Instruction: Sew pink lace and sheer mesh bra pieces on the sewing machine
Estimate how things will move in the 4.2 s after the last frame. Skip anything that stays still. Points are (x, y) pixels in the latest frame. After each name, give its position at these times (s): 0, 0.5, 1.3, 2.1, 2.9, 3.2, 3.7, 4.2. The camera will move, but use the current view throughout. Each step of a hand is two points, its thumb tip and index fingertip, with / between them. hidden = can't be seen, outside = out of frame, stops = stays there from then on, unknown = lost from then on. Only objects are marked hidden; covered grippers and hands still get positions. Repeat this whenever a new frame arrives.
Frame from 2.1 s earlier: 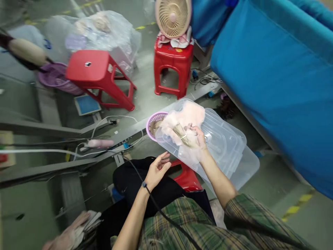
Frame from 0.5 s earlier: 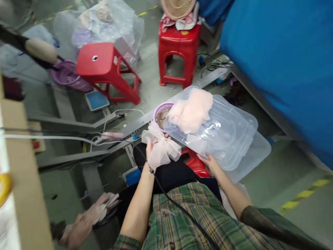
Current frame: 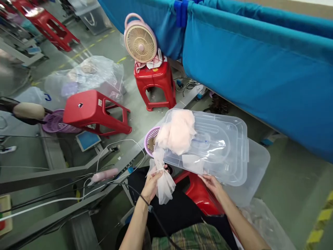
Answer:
clear plastic bin lid: (204, 144) (183, 134) (116, 109) (85, 108) (128, 110) stops
loose pile of pink mesh pieces: (177, 131) (159, 126) (88, 111) (66, 112) hidden hidden hidden hidden
small white mesh rectangle: (193, 164) (178, 155) (107, 139) (76, 126) (93, 120) hidden hidden hidden
bow-shaped tied mesh bundle: (161, 176) (146, 186) (135, 193) (131, 185) (162, 163) (199, 159) (207, 148) (197, 151)
left hand: (165, 172)/(165, 166) (148, 184)/(146, 178) (133, 189)/(135, 185) (128, 180)/(131, 175) (164, 171)/(161, 161) (164, 172)/(161, 167) (162, 169)/(162, 169) (161, 167)/(161, 168)
right hand: (204, 171)/(207, 172) (191, 166)/(193, 161) (133, 141)/(132, 136) (99, 125)/(101, 125) (159, 164)/(160, 166) (198, 155)/(195, 159) (211, 142)/(206, 143) (195, 156)/(195, 156)

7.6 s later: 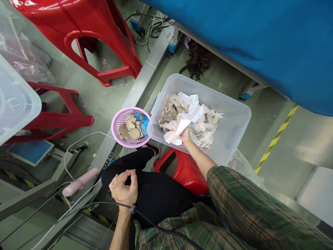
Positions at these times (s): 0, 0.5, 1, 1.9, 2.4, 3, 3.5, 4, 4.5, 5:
bundle with white paper pattern: (186, 118) (190, 109) stops
small clear bag of pale pieces: (202, 132) (202, 132) (187, 127) (172, 123) (181, 126) (202, 133) (201, 136) stops
tied bundle with tan cardboard pattern: hidden hidden hidden hidden hidden hidden hidden hidden (200, 118) (159, 171)
left hand: (133, 173)/(135, 173) (136, 171)/(137, 171) (138, 171)/(139, 170) (139, 171)/(140, 171) (138, 171)/(138, 171) (136, 173)/(136, 172) (137, 172)/(137, 171) (139, 169)/(139, 170) (137, 169)/(137, 170) (134, 184)/(133, 175)
right hand: (178, 122)/(174, 124) (202, 130)/(209, 125) (170, 134)/(171, 135) (155, 136)/(156, 134) (185, 140)/(187, 140) (198, 139)/(202, 138) unknown

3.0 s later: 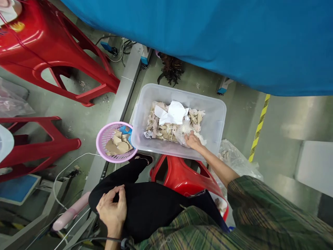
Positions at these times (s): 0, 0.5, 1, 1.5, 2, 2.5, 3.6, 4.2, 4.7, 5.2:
tied bundle with tan cardboard pattern: hidden hidden hidden (179, 120) (136, 182) outside outside hidden hidden hidden
left hand: (121, 189)/(123, 187) (121, 187)/(122, 186) (122, 184)/(123, 185) (121, 185)/(123, 185) (117, 201)/(118, 192) outside outside outside outside unknown

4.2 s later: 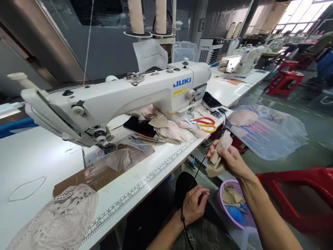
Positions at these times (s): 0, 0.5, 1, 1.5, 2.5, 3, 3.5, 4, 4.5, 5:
tied bundle with tan cardboard pattern: (219, 154) (213, 148) (241, 187) hidden hidden hidden hidden hidden hidden hidden
pink mesh stack with white paper label: (191, 127) (193, 124) (200, 148) (216, 163) (217, 188) (163, 150) (177, 121) (181, 121) (192, 123) (192, 121)
thin white tie band: hidden hidden hidden (215, 167) (212, 190) hidden hidden hidden hidden hidden
left hand: (206, 198)/(210, 196) (200, 209)/(201, 204) (210, 160)/(203, 152) (220, 171)/(215, 168) (211, 206)/(202, 203) (161, 185)/(157, 187) (160, 159)/(164, 148) (183, 143)/(172, 126) (189, 145)/(186, 133) (189, 140)/(187, 130)
right hand: (215, 149)/(213, 146) (196, 131)/(199, 133) (215, 163)/(218, 169) outside (199, 195)/(188, 181) (163, 141)/(159, 143) (168, 124)/(170, 128) (180, 122)/(181, 122) (201, 116)/(198, 114) (195, 105)/(196, 115)

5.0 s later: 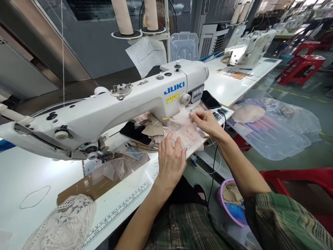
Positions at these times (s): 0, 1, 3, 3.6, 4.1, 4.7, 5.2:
pink mesh stack with white paper label: (186, 131) (189, 132) (193, 133) (185, 138) stops
single sheer mesh piece: hidden (188, 116) hidden (142, 186) outside (125, 201) (125, 206)
left hand: (183, 149)/(181, 139) (181, 141)/(183, 133) (185, 138)/(184, 129) (124, 214)/(130, 209) (103, 249)/(108, 241) (104, 227)/(108, 196) (102, 208)/(115, 203)
right hand: (189, 113)/(191, 123) (193, 108)/(195, 107) unknown

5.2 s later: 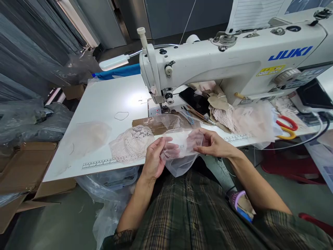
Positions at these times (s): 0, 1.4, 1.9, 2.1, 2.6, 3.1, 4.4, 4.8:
single sheer mesh piece: (181, 146) (183, 149) (184, 153) (181, 159) (188, 170) (184, 169) (158, 143) (160, 144)
left hand: (168, 137)/(171, 140) (180, 150)/(172, 137) (181, 155)/(174, 140) (172, 157)/(177, 154) (179, 161)/(182, 158) (188, 167)/(183, 160) (155, 155)/(147, 144) (156, 155)/(147, 143)
right hand: (194, 150)/(190, 140) (194, 143)/(193, 145) (189, 159)/(188, 151) (191, 163)/(190, 164) (194, 192)/(191, 189) (198, 162)/(193, 162) (156, 138)/(159, 140) (161, 136)/(161, 128)

